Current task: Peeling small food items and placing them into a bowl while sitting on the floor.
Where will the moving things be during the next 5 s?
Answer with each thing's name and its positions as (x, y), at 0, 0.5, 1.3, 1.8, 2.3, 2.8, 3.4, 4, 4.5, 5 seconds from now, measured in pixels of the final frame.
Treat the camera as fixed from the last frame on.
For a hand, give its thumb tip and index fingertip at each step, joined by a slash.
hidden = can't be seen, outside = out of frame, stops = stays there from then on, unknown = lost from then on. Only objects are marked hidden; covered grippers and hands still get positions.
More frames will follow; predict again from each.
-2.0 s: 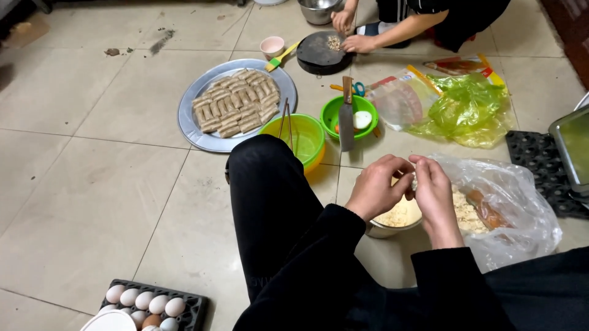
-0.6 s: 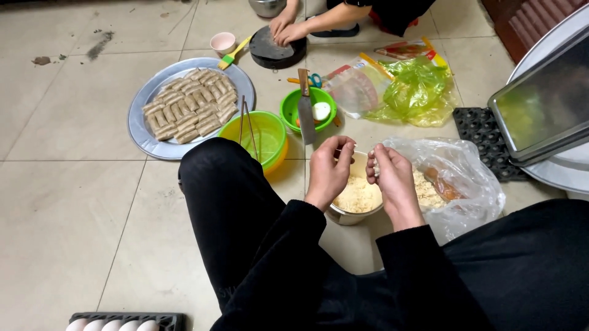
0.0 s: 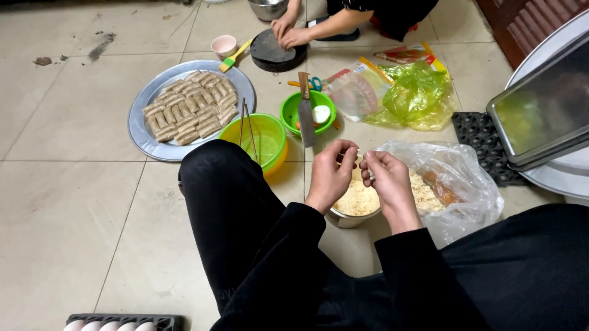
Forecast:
left hand: (352, 150)/(355, 151) (359, 156)/(359, 154) (354, 153)/(355, 151) (355, 156)/(355, 155) (355, 157)/(355, 159) (340, 143)/(342, 144) (358, 157)/(358, 154) (354, 154)/(355, 157) (358, 157)/(357, 161) (352, 147)/(353, 156)
right hand: (367, 152)/(365, 158) (365, 153)/(363, 156) (375, 150)/(372, 153) (363, 155)/(360, 157) (363, 158)/(360, 160) (378, 154)/(375, 152) (371, 155)/(369, 156) (366, 158)/(364, 160) (364, 161)/(364, 160) (376, 154)/(371, 157)

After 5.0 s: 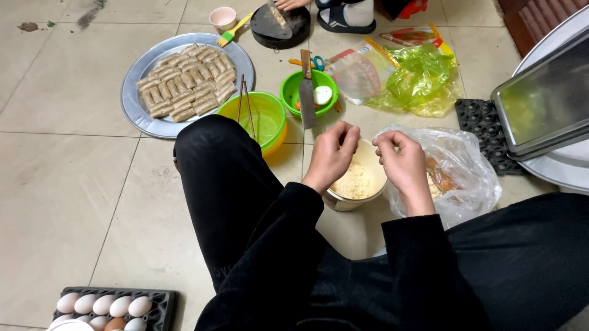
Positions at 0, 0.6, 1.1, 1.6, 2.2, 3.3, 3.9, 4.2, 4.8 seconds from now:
clump of pale shredded food: hidden (383, 151) (379, 153) hidden hidden (380, 156) (369, 154) stops
left hand: (356, 132)/(356, 141) (363, 143)/(362, 144) (361, 145)/(362, 141) (363, 147)/(362, 144) (364, 145)/(364, 142) (371, 151)/(371, 146) (361, 141)/(363, 142) stops
right hand: (380, 141)/(374, 143) (397, 127)/(376, 136) (380, 146)/(375, 138) (371, 145)/(368, 147) (374, 143)/(370, 146) (395, 127)/(376, 134) (370, 145)/(366, 147) stops

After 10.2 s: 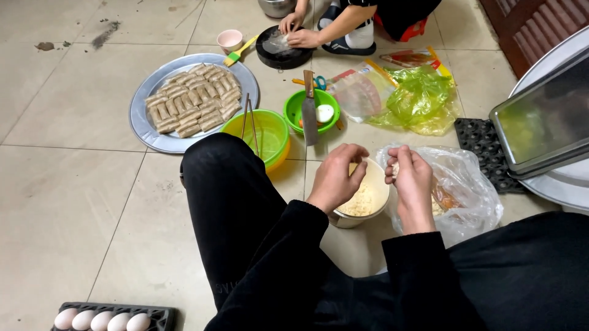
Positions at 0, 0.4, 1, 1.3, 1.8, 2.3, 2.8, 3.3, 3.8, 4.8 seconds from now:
clump of pale shredded food: (394, 169) (376, 174) (374, 178) (376, 176) hidden hidden hidden (382, 172) (373, 167) (372, 160)
left hand: (364, 163)/(365, 158) (370, 171)/(369, 167) (364, 162)/(366, 159) (366, 163)/(366, 159) (363, 159)/(363, 157) (362, 156)/(363, 155) (353, 150)/(355, 153) (370, 166)/(371, 159) (361, 157)/(361, 157) (360, 153)/(360, 156)
right hand: (403, 147)/(390, 153) (382, 152)/(369, 155) (373, 157)/(367, 165) (374, 157)/(369, 164) (374, 157)/(369, 161) (376, 155)/(371, 161) (385, 154)/(379, 158) (397, 144)/(377, 150) (379, 159)/(373, 154) (373, 160)/(371, 159)

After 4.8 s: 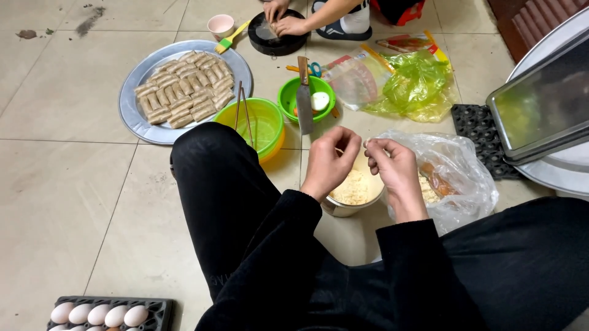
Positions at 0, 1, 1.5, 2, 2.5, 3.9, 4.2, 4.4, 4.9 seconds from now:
clump of pale shredded food: (368, 147) (368, 144) (373, 150) (379, 155) (369, 156) (376, 153) (381, 154) (370, 159) (364, 157)
left hand: (356, 140)/(356, 143) (358, 142)/(356, 145) (348, 135)/(350, 139) (357, 144)/(357, 140) (359, 146)/(360, 145) (354, 140)/(356, 139) (360, 144)/(358, 143) (364, 152)/(364, 149) (355, 143)/(357, 142)
right hand: (369, 146)/(367, 146) (372, 145)/(369, 146) (371, 147)/(368, 149) (384, 136)/(377, 139) (375, 145)/(369, 139) (383, 138)/(371, 140) (392, 134)/(377, 135) (376, 140)/(366, 139) (366, 145)/(361, 147)

